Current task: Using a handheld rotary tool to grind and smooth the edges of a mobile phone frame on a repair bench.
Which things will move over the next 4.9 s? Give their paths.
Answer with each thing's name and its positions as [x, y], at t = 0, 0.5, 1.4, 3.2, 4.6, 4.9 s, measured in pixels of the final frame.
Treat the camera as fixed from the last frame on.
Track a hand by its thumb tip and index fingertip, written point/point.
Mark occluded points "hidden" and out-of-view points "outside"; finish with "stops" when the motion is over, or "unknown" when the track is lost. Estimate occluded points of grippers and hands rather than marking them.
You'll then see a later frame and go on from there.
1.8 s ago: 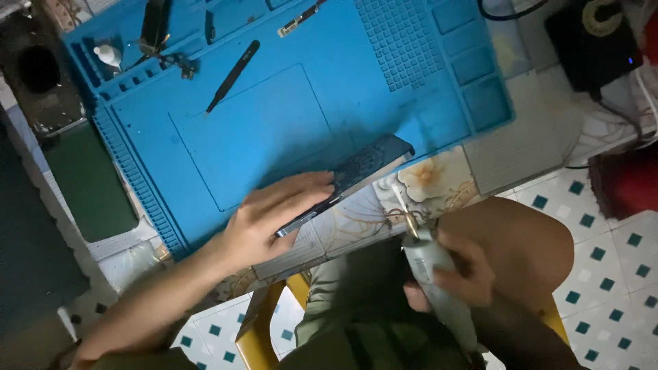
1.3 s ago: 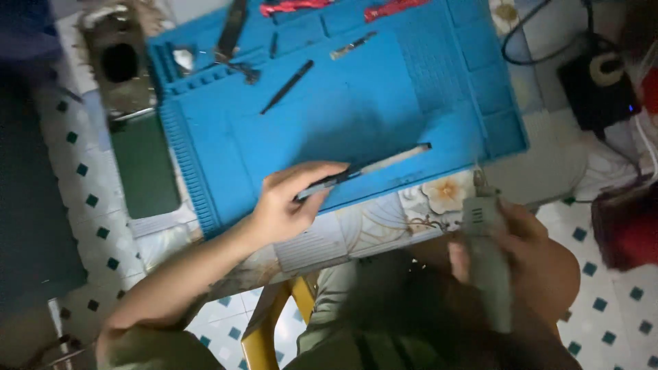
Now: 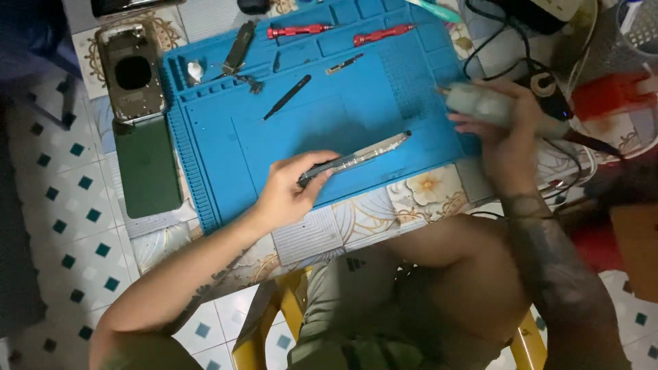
grey handheld rotary tool: [496, 109] [421, 122] stops
small clear bottle: hidden hidden hidden outside [439, 131] outside
right hand: [497, 110]/[488, 88] [435, 150]/[409, 99] [438, 127]/[433, 101] [302, 11]/[304, 1] [415, 147]/[415, 113] [392, 11]/outside

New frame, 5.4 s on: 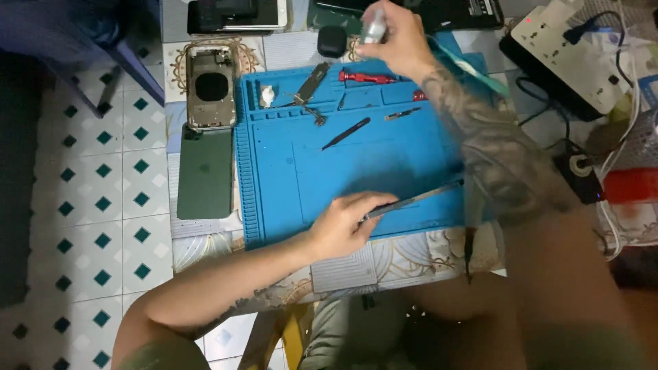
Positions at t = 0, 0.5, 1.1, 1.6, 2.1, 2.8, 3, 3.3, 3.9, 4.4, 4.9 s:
small clear bottle: [374, 28] [367, 41] hidden hidden hidden hidden hidden hidden hidden hidden hidden
green and white toothbrush: [468, 68] [459, 64] [481, 189] [447, 210] [441, 212] [482, 199] [496, 192] [448, 211] [474, 196] [428, 222] [409, 237]
left hand: [378, 213]/[394, 200] [378, 212]/[392, 197] [382, 207]/[398, 196] [381, 212]/[400, 201] [384, 211]/[401, 203] [383, 211]/[399, 201] [383, 211]/[400, 200] [385, 211]/[401, 201] [392, 216]/[406, 205] [395, 216]/[405, 209] [385, 224]/[396, 210]
right hand: [359, 49]/[364, 21] [452, 59]/[464, 57] [497, 203]/[485, 182] [450, 233]/[438, 219] [448, 241]/[435, 217] [479, 220]/[470, 200] [495, 212]/[489, 190] [452, 239]/[441, 220] [472, 226]/[466, 201] [433, 251]/[421, 227] [423, 260]/[404, 243]

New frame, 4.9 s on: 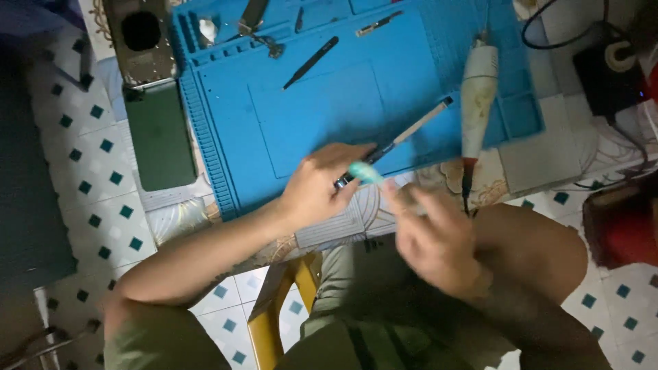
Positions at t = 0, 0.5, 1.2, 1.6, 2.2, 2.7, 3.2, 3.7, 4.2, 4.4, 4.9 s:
phone frame: [393, 143] [394, 144] [394, 143] [393, 140] [398, 134] [396, 136] [383, 123] [378, 119] [395, 139] stops
grey handheld rotary tool: [478, 98] [478, 98] [478, 98] [478, 98] [478, 98] [478, 98] [651, 63] [574, 95] [584, 84] [598, 93] [601, 94]
green and white toothbrush: [383, 184] [376, 191] [476, 100] [528, 73] [642, 13] stops
left hand: [361, 171]/[373, 152] [360, 172]/[376, 153] [368, 167]/[379, 151] [364, 168]/[371, 147] [369, 161]/[376, 145] [369, 163]/[372, 147] [357, 145]/[354, 116] [353, 138]/[344, 114] [484, 146]/[482, 124] [493, 129]/[483, 123] [505, 132]/[493, 130]
right hand: [408, 206]/[382, 191] [401, 212]/[375, 196] [495, 134]/[484, 112] [639, 12]/outside [632, 57]/[643, 43] [546, 72]/[522, 83] [641, 89]/outside [579, 77]/[592, 69] [612, 73]/[587, 63] [630, 83]/[608, 67] [640, 81]/[608, 69]

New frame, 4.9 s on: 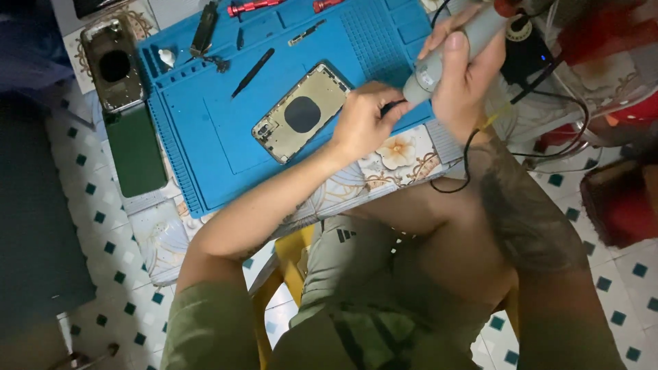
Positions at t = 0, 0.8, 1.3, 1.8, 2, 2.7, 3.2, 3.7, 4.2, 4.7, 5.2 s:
grey handheld rotary tool: [452, 54] [441, 74] [393, 116] [405, 138] [410, 136] [412, 142] [409, 138] [409, 139] [410, 146] [418, 112] [403, 134]
left hand: [414, 104]/[408, 105] [405, 107]/[400, 107] [363, 66]/[358, 53] [380, 91]/[376, 77] [371, 61]/[376, 41] [394, 81]/[399, 83] [413, 94]/[404, 90] [409, 90]/[402, 89] [403, 92]/[398, 92] [405, 86]/[407, 55] [395, 121]/[367, 124]
right hand: [458, 37]/[448, 33] [426, 74]/[431, 61] [390, 151]/[375, 90] [403, 85]/[372, 120] [413, 85]/[384, 114] [408, 90]/[381, 100] [387, 104]/[386, 109] [389, 104]/[384, 107] [389, 109]/[383, 106] [403, 111]/[406, 94] [384, 131]/[395, 116]

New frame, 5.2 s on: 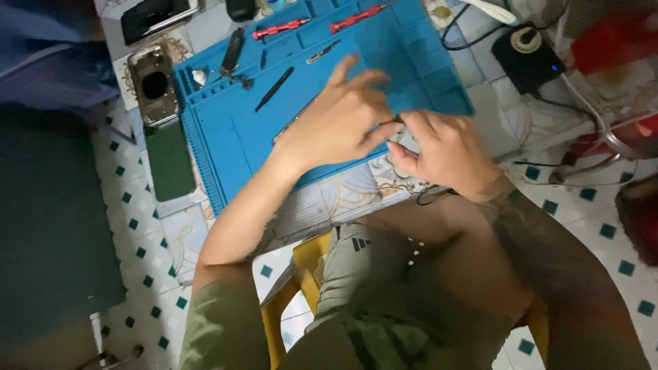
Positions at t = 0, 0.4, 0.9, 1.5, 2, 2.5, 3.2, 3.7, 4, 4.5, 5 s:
grey handheld rotary tool: [413, 142] [403, 148] [410, 144] [421, 141] [421, 136] [415, 139] [415, 140] [424, 128] [451, 108] [437, 118] [429, 122]
left hand: [403, 129]/[378, 133] [389, 133]/[371, 164] [392, 132]/[375, 151] [395, 132]/[397, 141] [398, 122]/[393, 129] [396, 124]/[403, 126] [399, 127]/[388, 142] [403, 122]/[383, 119] [324, 87]/[320, 88] [323, 162]/[293, 118] [313, 139]/[301, 121]
right hand: [395, 139]/[406, 125] [386, 152]/[396, 132] [393, 149]/[402, 127] [401, 149]/[400, 131] [399, 146]/[406, 121] [393, 149]/[403, 122] [396, 146]/[404, 126] [402, 142]/[425, 120] [423, 116]/[456, 112] [412, 133]/[431, 120] [410, 137]/[424, 108]

